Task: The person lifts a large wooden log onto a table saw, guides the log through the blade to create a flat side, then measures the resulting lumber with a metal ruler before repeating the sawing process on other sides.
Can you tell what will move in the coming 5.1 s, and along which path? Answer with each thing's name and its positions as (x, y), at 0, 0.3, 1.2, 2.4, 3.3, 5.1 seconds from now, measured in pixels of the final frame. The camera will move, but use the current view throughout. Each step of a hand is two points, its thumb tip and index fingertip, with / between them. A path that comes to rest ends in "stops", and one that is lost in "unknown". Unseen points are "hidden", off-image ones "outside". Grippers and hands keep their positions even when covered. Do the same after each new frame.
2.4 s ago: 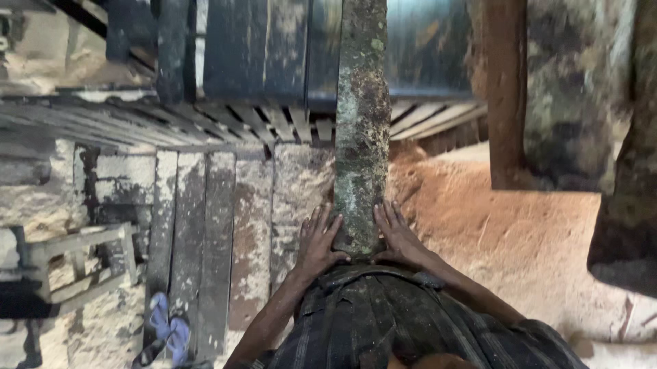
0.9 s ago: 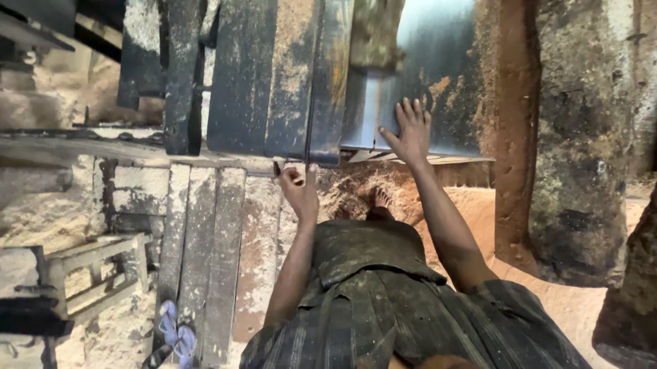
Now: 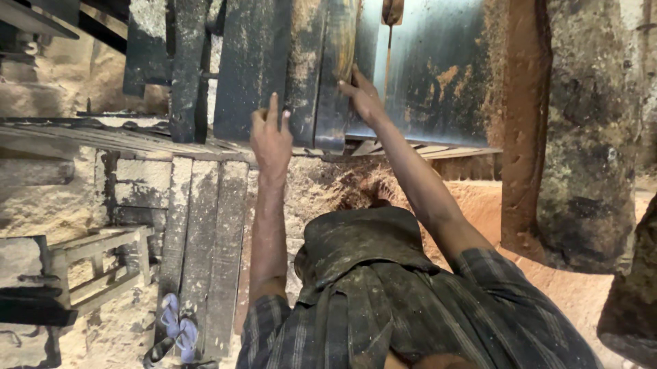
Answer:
large mottled log with a sawn side: (573, 133) (573, 133) (507, 144) (425, 205) (481, 227) (440, 173)
long dark flat metal ruler strip: (336, 72) (370, 22) stops
left hand: (292, 118)/(275, 97) (331, 145)/(297, 110) (468, 199)/(482, 199) (358, 265)/(372, 263) (445, 332)/(432, 273) (454, 39)/(429, 26)
right hand: (340, 84)/(353, 65) (350, 150)/(351, 132) (575, 227)/(544, 213) (464, 303)/(438, 282) (514, 329)/(482, 308) (485, 312)/(506, 286)

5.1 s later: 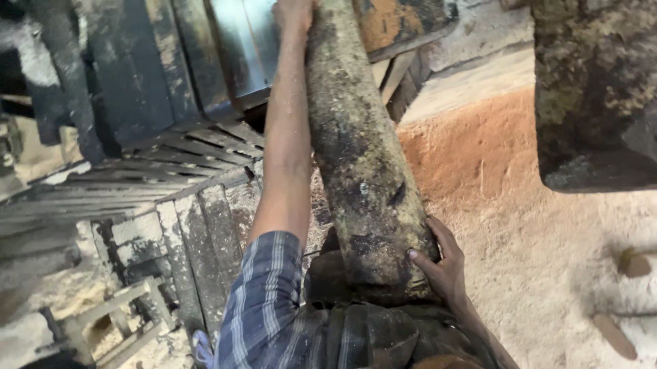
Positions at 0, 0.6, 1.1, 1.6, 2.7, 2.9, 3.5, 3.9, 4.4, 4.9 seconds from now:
large mottled log with a sawn side: (357, 138) (361, 143) (335, 138) (344, 137) (348, 130) (346, 126) (346, 123) (354, 129) (365, 125) (364, 117)
right hand: (413, 253)/(431, 222) (421, 260)/(428, 244) (413, 264)/(412, 253) (423, 269)/(421, 262) (424, 256)/(420, 248) (425, 248)/(420, 240) (424, 252)/(423, 242) (433, 250)/(431, 242) (438, 245)/(437, 234) outside

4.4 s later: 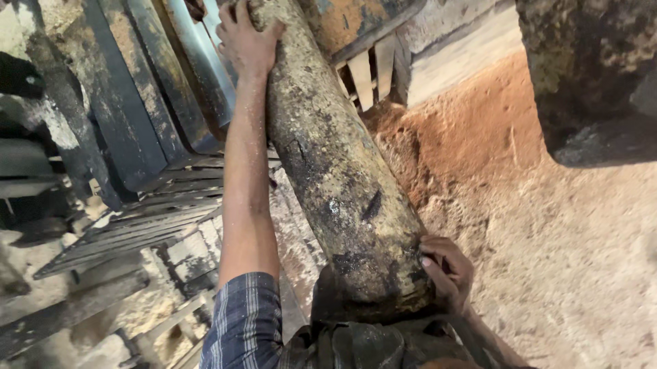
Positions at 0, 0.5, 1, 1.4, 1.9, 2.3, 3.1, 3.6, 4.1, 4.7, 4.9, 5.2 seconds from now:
large mottled log with a sawn side: (328, 149) (333, 137) (324, 122) (317, 121) (327, 186) (333, 164) (330, 141) (354, 144) (334, 159) (248, 199) (248, 199) (280, 174)
long dark flat metal ruler strip: (172, 74) (172, 74) (172, 74) (172, 74) (172, 74) (172, 74) (172, 74) (172, 74) (211, 100) (177, 101) (172, 110) (178, 153)
left hand: (278, 26)/(241, 1) (291, 19)/outside (280, 18)/outside (277, 23)/outside (340, 243)/(329, 213) (362, 223)/(388, 217) (357, 225)/(382, 219) (366, 224)/(384, 225) (229, 111)/(237, 110) (228, 121)/(232, 120) (234, 135)/(236, 131) (262, 177)/(257, 173)
right hand: (424, 259)/(421, 246) outside (340, 21)/(331, 37) (407, 190)/(398, 168) (400, 255)/(411, 206) (394, 261)/(414, 209) (385, 249)/(406, 197) (396, 247)/(412, 194) (407, 222)/(422, 177) (357, 190)/(413, 204) (305, 174)/(315, 130) (307, 204)/(285, 175)

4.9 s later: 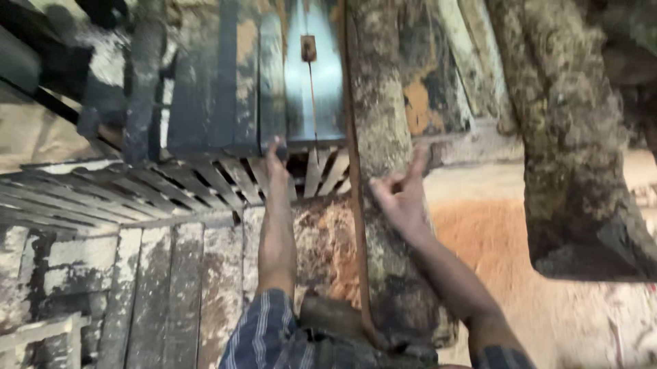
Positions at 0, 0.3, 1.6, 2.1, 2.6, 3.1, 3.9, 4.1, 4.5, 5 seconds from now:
large mottled log with a sawn side: (385, 159) (384, 163) (387, 183) (395, 222) (386, 199) (382, 228) (393, 271) (394, 268) (391, 254) (383, 218)
long dark flat metal ruler strip: (272, 80) (279, 111) (262, 110) (280, 121) stops
left hand: (277, 132)/(276, 130) (287, 177)/(275, 174) (289, 154)/(241, 147) (354, 278)/(380, 284) (344, 236)/(360, 236) (337, 282)/(355, 282) (358, 341)/(374, 339) (357, 339)/(373, 336) (356, 323)/(369, 323) (354, 285)/(369, 287)
right hand: (377, 179)/(423, 146) (349, 209)/(339, 178) (447, 265)/(423, 261) unknown

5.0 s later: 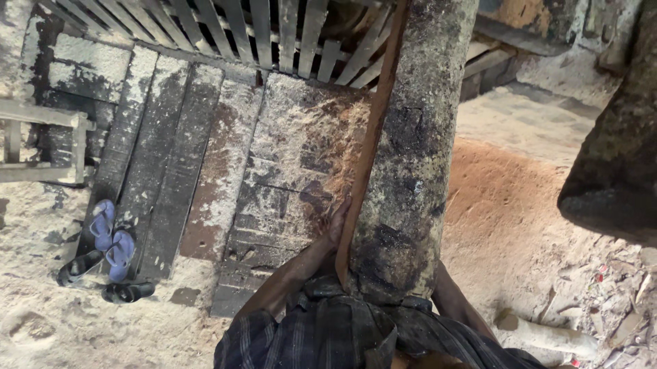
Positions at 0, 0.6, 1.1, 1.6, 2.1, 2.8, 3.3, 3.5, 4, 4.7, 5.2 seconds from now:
large mottled log with a sawn side: (411, 138) (419, 92) (422, 68) (422, 47) (426, 20) outside outside outside outside outside outside
left hand: (350, 197)/(364, 203) (358, 159)/(373, 166) (362, 136)/(379, 142) (363, 121)/(381, 123) (364, 100)/(382, 106) (363, 123)/(362, 86) (368, 59)/(365, 25) (371, 18)/(367, 10) outside (424, 23)/(425, 1) (386, 75)/(382, 60)
right hand: (419, 208)/(393, 203) (428, 172)/(403, 168) (438, 158)/(412, 157) (441, 143)/(416, 142) (470, 137)/(448, 127) (480, 97)/(460, 83) (496, 37)/(475, 23) outside outside outside outside

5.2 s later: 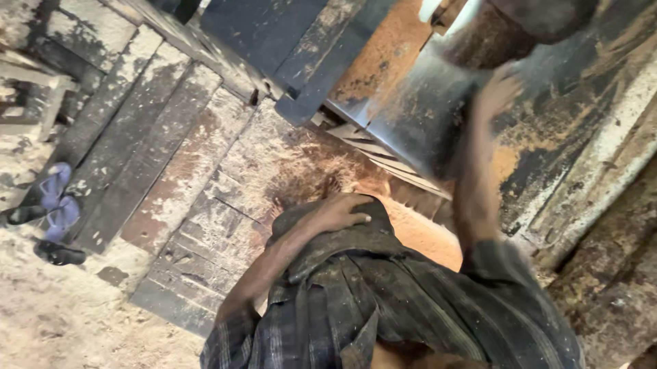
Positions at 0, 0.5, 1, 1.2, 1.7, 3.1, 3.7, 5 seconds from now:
large mottled log with a sawn side: (518, 26) (518, 26) (518, 26) (518, 26) (411, 201) (272, 368) outside outside
left hand: (367, 219)/(371, 199) (358, 236)/(364, 218) (366, 166)/(369, 172) (389, 159)/(393, 176) (352, 207)/(365, 216) outside outside outside
right hand: (494, 72)/(518, 67) (370, 62)/(385, 41) (530, 220)/(521, 201) (531, 228)/(511, 223) (409, 288)/(390, 263) outside outside outside

